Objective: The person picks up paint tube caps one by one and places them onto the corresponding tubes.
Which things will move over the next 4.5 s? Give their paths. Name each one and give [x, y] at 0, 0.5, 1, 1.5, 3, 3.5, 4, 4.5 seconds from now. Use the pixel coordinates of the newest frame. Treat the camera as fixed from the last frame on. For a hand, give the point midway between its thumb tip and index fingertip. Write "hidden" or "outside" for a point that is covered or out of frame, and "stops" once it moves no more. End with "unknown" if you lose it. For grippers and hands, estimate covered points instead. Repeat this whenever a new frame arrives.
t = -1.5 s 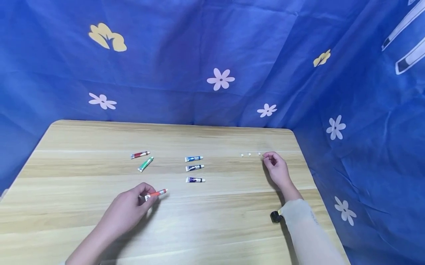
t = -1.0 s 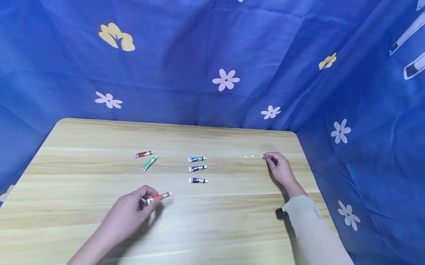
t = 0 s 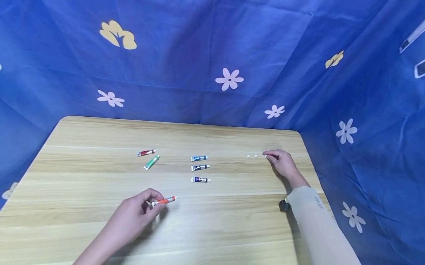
orange paint tube: [164, 201] [164, 201] [165, 201] [166, 201] [176, 204] [188, 209] [194, 208] [193, 207]
small white cap: [265, 156] [265, 156] [269, 153] [275, 153] [247, 189] [225, 200] [212, 204] [205, 206]
left hand: [153, 205] [154, 204] [154, 204] [155, 205] [162, 205] [173, 210] [179, 210] [180, 209]
right hand: [255, 155] [255, 155] [259, 153] [264, 154] [236, 189] [213, 202] [200, 206] [194, 208]

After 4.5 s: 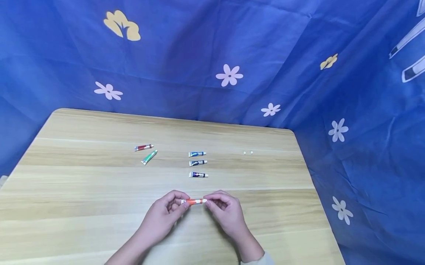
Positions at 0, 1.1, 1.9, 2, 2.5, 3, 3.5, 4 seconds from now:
orange paint tube: [193, 202] [195, 202] [198, 202] [198, 202] [200, 203] [201, 204] [202, 203] [198, 193]
small white cap: [205, 200] [207, 201] [210, 201] [210, 201] [211, 202] [211, 203] [213, 202] [208, 192]
left hand: [179, 203] [181, 204] [182, 202] [183, 202] [184, 206] [186, 207] [186, 205] [183, 196]
right hand: [193, 202] [197, 199] [198, 202] [198, 202] [198, 203] [198, 204] [200, 204] [206, 201]

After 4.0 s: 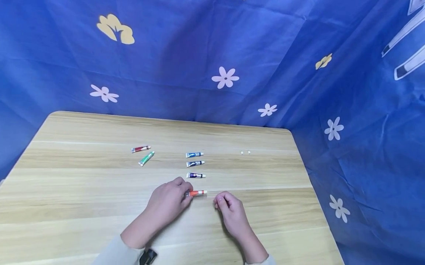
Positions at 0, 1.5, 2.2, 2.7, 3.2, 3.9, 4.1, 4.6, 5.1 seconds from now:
green paint tube: [147, 158] [147, 158] [148, 158] [146, 160] [139, 175] [117, 192] stops
left hand: [180, 196] [144, 159] [133, 159] [130, 165] [123, 180] [100, 198] stops
right hand: [204, 201] [230, 191] [251, 171] [252, 167] [248, 161] [242, 155] [240, 154] [238, 153] [241, 152]

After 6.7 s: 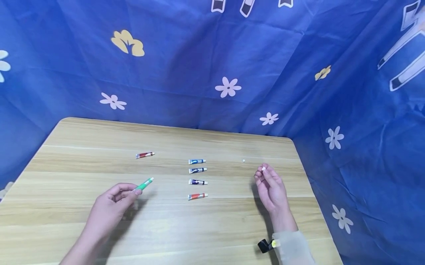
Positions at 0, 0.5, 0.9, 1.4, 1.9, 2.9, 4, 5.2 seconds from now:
green paint tube: [143, 185] [167, 191] [183, 193] [191, 198] [193, 201] [198, 204] [197, 202] [197, 207]
small white cap: [264, 169] [250, 177] [229, 189] [207, 196] [206, 198] [209, 202] [208, 200] [208, 204]
left hand: [129, 190] [151, 193] [166, 196] [175, 200] [178, 202] [181, 205] [181, 204] [184, 210]
right hand: [252, 169] [240, 178] [217, 190] [196, 198] [194, 200] [199, 203] stops

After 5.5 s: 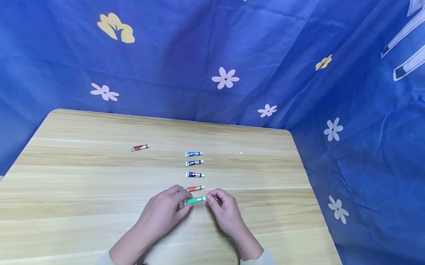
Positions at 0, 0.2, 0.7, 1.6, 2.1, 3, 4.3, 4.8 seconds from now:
red paint tube: [140, 147] [140, 147] [140, 147] [140, 147] [140, 147] [139, 148] [128, 179] [121, 186]
left hand: [180, 204] [180, 203] [179, 205] [162, 195] [131, 165] [124, 153] [114, 185] [106, 194]
right hand: [195, 198] [202, 192] [209, 189] [216, 190] [225, 191] [228, 192] [236, 156] [231, 153]

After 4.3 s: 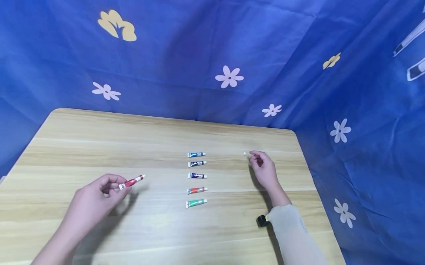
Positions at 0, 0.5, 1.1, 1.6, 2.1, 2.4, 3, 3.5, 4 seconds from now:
red paint tube: [131, 182] [124, 189] [128, 188] [127, 189] [128, 188] [132, 187] [154, 188] [178, 190] [188, 198]
small white cap: [244, 153] [244, 153] [244, 154] [246, 154] [246, 159] [243, 165] [236, 174] [213, 191] [202, 196]
left hand: [117, 187] [109, 196] [113, 194] [112, 195] [112, 194] [116, 192] [140, 193] [162, 194] [173, 201]
right hand: [240, 157] [234, 153] [233, 154] [233, 154] [233, 160] [231, 166] [224, 174] [202, 192] [191, 197]

